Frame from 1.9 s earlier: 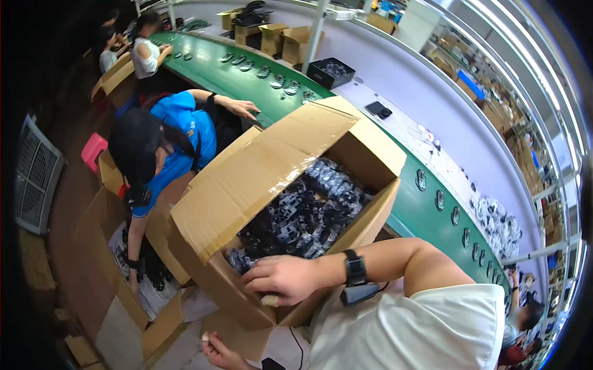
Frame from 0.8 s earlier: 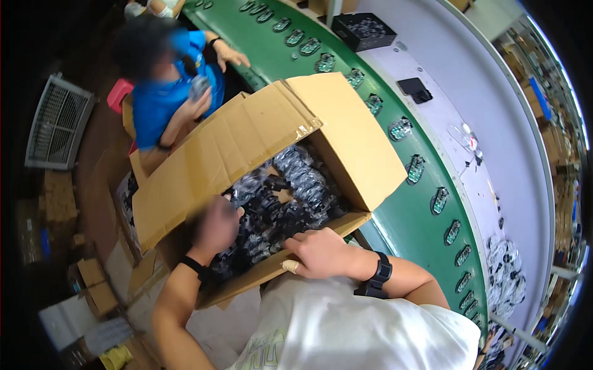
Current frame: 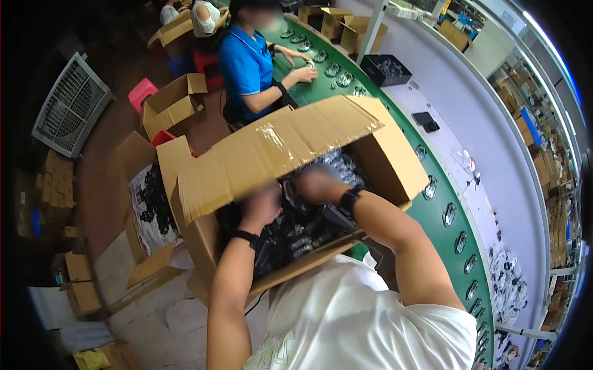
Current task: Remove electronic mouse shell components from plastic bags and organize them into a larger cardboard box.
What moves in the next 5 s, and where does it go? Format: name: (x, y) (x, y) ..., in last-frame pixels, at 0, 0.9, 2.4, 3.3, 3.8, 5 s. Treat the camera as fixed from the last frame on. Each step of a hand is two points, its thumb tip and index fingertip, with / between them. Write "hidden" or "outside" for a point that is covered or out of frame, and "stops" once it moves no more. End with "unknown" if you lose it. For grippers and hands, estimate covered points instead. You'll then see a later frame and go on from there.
bunch of clear plastic bags: hidden (299, 223) (292, 200) (304, 218) (299, 239) (310, 218)
left hand: (280, 211)/(277, 185) (308, 209)/(299, 230) (273, 207)/(268, 207) (297, 196)/(291, 208) (294, 210)/(292, 207) (295, 212)/(292, 211)
right hand: (303, 193)/(303, 191) (315, 223)/(301, 209) (324, 196)/(325, 193) (310, 182)/(301, 171) (314, 178)/(303, 182) (316, 203)/(315, 200)

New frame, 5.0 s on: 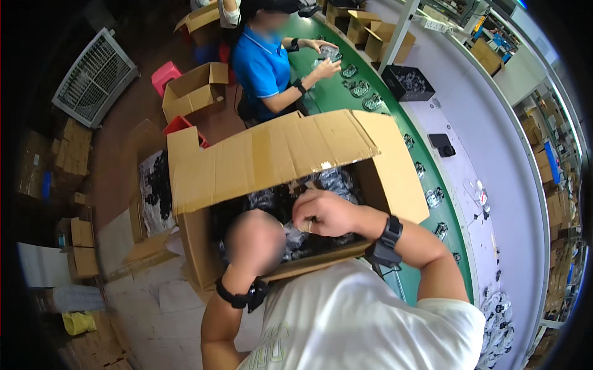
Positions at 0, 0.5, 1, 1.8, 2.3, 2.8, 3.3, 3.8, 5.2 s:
bunch of clear plastic bags: (293, 240) (292, 235) (286, 225) (265, 257) (279, 252) (273, 259) (281, 259) (279, 249) (249, 258)
left hand: (281, 232)/(277, 230) (273, 228)/(264, 230) (266, 216)/(256, 221) (263, 216)/(265, 209) (286, 217)/(284, 215) (285, 231)/(280, 218) (295, 235)/(289, 232) (276, 224)/(272, 224) (264, 230)/(257, 225)
right hand: (300, 226)/(300, 224) (313, 175)/(308, 163) (321, 187)/(320, 180) (318, 213)/(315, 206) (312, 207)/(309, 204) (314, 216)/(307, 214) (315, 222)/(313, 220) (313, 227)/(314, 222) (303, 230)/(298, 219)

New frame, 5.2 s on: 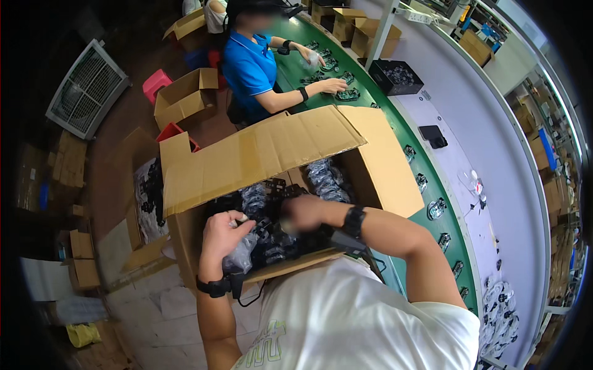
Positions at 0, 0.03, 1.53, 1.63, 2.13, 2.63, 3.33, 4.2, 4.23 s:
bunch of clear plastic bags: (240, 254) (241, 256) (271, 257) (271, 260) (274, 262) (279, 282) (282, 277) (278, 292) (277, 286)
small clear plastic bag: hidden hidden (279, 205) (272, 203) (260, 215) (280, 234) (265, 219) (279, 243) (279, 234)
left hand: (254, 225)/(247, 221) (257, 229)/(249, 221) (257, 225)/(258, 235) (254, 228)/(257, 239) (258, 227)/(263, 239) (268, 245)/(260, 255) (265, 238)/(270, 247) (264, 252)/(266, 259) (259, 250)/(261, 255)
right hand: (294, 224)/(289, 213) (293, 231)/(284, 216) (299, 196)/(297, 186) (305, 194)/(303, 184) (304, 222)/(301, 205) (300, 255)/(296, 243) (306, 236)/(303, 233) (308, 252)/(296, 246) (305, 251)/(294, 245)

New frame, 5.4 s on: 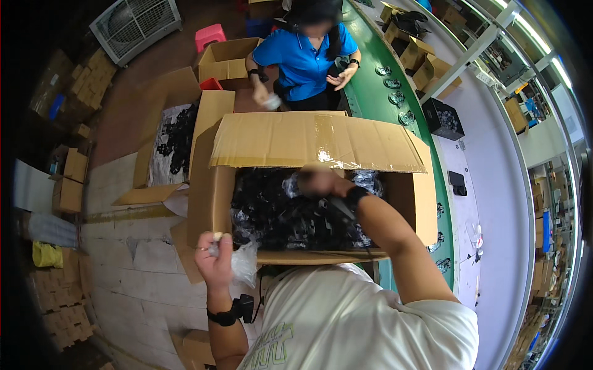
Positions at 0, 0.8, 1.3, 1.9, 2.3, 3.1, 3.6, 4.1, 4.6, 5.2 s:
bunch of clear plastic bags: (243, 264) (294, 239) (296, 248) (304, 257) (307, 237) (313, 235) (316, 236) (305, 213) (321, 231) (314, 230)
small clear plastic bag: hidden (338, 214) (329, 220) (334, 218) (334, 203) (340, 203) (342, 194) hidden hidden hidden
left hand: (226, 236)/(223, 236) (305, 208)/(291, 221) (302, 202)/(296, 225) (327, 227)/(318, 211) (312, 205)/(310, 200) (336, 226)/(327, 190) (330, 210)/(327, 207) (310, 200)/(300, 198) (306, 206)/(299, 206) (324, 211)/(298, 202)
right hand: (304, 185)/(300, 170) (359, 214)/(353, 208) (345, 216)/(347, 208) (349, 206)/(345, 198) (355, 204)/(351, 198) (356, 190)/(349, 192) (357, 182)/(351, 180) (367, 193)/(367, 191) (358, 186)/(361, 199) (367, 198)/(370, 193)

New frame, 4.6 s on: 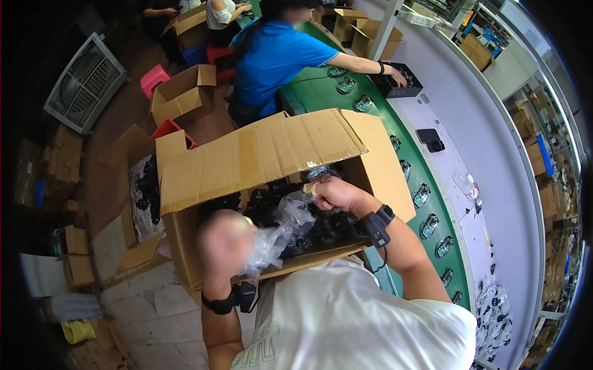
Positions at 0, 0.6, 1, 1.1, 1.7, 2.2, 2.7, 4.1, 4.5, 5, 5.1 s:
bunch of clear plastic bags: (264, 250) (262, 249) (262, 245) (250, 236) (246, 249) (250, 257) (254, 255) (193, 291) (208, 276) (225, 263) (224, 263)
left hand: (244, 230)/(234, 234) (265, 229)/(238, 228) (243, 223)/(235, 230) (224, 224)/(218, 229) (227, 239)/(217, 239) (247, 232)/(232, 236) (251, 229)/(239, 231) (161, 288)/(166, 288) (193, 255)/(189, 257) (230, 239)/(227, 234) (226, 235)/(223, 232)
right hand: (304, 187)/(312, 199) (314, 198)/(314, 191) (278, 224)/(272, 216) (280, 221)/(271, 210) (294, 216)/(295, 213) (308, 210)/(303, 205) (292, 220)/(288, 215) (288, 205)/(284, 191) (284, 245)/(271, 234) (268, 244)/(263, 223) (268, 244)/(263, 225)

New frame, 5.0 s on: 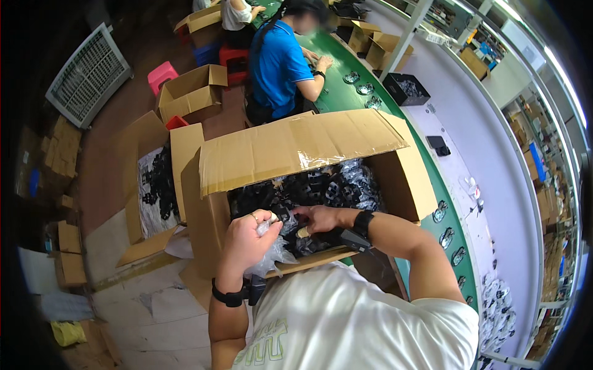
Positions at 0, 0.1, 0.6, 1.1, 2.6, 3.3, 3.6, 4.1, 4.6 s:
bunch of clear plastic bags: (270, 252) (266, 252) (261, 252) (277, 243) (265, 225) (262, 229) (302, 237) (302, 244) (302, 249)
small clear plastic bag: hidden hidden hidden hidden hidden (303, 209) (300, 205) (292, 200) (285, 203)
left hand: (277, 225)/(271, 221) (271, 221)/(266, 219) (267, 223)/(261, 217) (288, 222)/(275, 216) (237, 201)/(237, 213) (239, 215)/(244, 203) (298, 220)/(282, 217) (304, 218)/(294, 224) (304, 223)/(298, 229)
right hand: (301, 236)/(292, 216) (299, 237)/(291, 219) (295, 212)/(287, 205) (297, 196)/(294, 198) (302, 214)/(297, 212) (309, 204)/(307, 204) (306, 195)/(300, 203) (308, 196)/(292, 191) (299, 205)/(297, 209)

